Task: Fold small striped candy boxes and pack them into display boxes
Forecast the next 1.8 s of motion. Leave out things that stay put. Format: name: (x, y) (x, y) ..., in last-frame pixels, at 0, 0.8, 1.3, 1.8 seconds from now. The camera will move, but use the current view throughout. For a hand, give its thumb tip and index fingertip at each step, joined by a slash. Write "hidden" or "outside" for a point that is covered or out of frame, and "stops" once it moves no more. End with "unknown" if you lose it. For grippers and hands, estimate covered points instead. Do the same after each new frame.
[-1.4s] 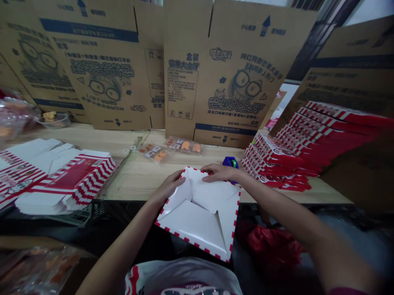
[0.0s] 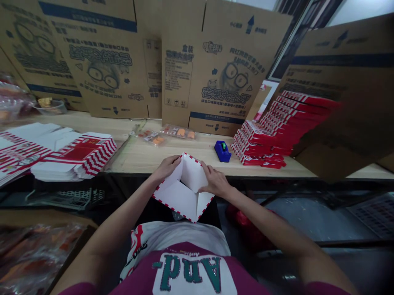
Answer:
red-and-white striped display box: (183, 188) (181, 208) (175, 212) hidden
left hand: (183, 158)/(186, 159) (170, 200)/(174, 179) (172, 201)/(177, 185) (148, 141)/(164, 138)
right hand: (200, 192)/(201, 162) (197, 199)/(196, 190) (196, 209)/(192, 203) unknown

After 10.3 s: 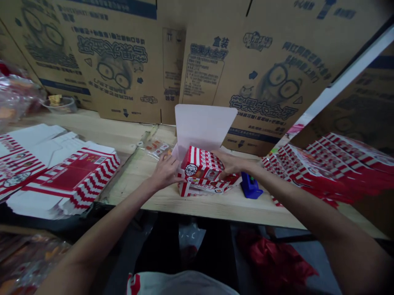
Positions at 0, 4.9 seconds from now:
red-and-white striped display box: (206, 168) (207, 177)
left hand: (187, 180)/(178, 168) (63, 155)/(4, 96)
right hand: (219, 177)/(207, 156) (183, 158)/(171, 98)

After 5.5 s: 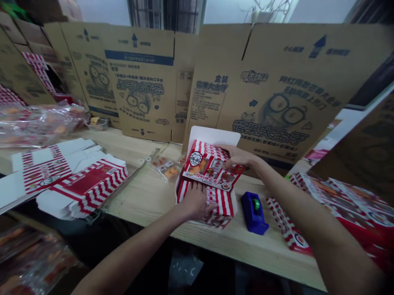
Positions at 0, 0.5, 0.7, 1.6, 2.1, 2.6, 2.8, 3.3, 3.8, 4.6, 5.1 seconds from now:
stack of small striped candy boxes: (212, 166) (210, 169) (210, 169) (210, 168) (207, 173) (205, 174) (205, 172) (205, 183) (205, 180) hidden hidden
left hand: (217, 202)/(206, 185) (219, 209)/(207, 189) (220, 209)/(206, 191) (219, 213)/(207, 193) (219, 211)/(207, 195) (175, 169)/(179, 165) (186, 165)/(183, 155) (203, 191)/(197, 174) (184, 175)/(188, 170) (186, 173)/(190, 170) (192, 212)/(198, 194)
right hand: (223, 167)/(211, 148) (219, 168)/(204, 154) (218, 169)/(205, 151) (221, 171)/(206, 151) (216, 181)/(206, 158) (193, 174)/(188, 164) (195, 178)/(193, 159) (201, 184)/(200, 172) (227, 185)/(224, 175) (227, 184)/(220, 179) (213, 217)/(211, 193)

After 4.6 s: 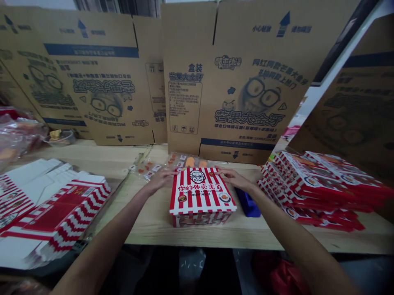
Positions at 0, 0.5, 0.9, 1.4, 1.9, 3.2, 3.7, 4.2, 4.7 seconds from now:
left hand: (176, 176)/(180, 171) (190, 216)/(193, 195) (189, 213)/(191, 196) (190, 209)/(194, 194) (193, 224)/(198, 207) (195, 224)/(197, 212) (193, 225)/(196, 212) (217, 225)/(208, 211) (223, 224)/(229, 215)
right hand: (220, 178)/(212, 174) (212, 216)/(206, 191) (212, 212)/(204, 195) (221, 206)/(210, 198) (217, 224)/(207, 206) (217, 217)/(208, 209) (217, 228)/(209, 221) (217, 230)/(223, 204) (221, 224)/(229, 201)

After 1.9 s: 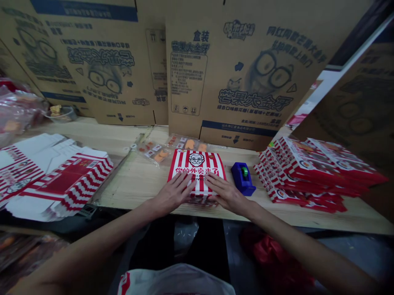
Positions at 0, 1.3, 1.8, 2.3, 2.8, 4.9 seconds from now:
left hand: (189, 196)/(194, 182) (190, 195)/(193, 185) (188, 196)/(192, 186) (210, 197)/(204, 186) (216, 197)/(223, 190) (188, 188)/(192, 184)
right hand: (210, 196)/(203, 181) (211, 191)/(203, 183) (210, 199)/(203, 192) (210, 202)/(217, 180) (214, 197)/(224, 177) (255, 192)/(253, 196)

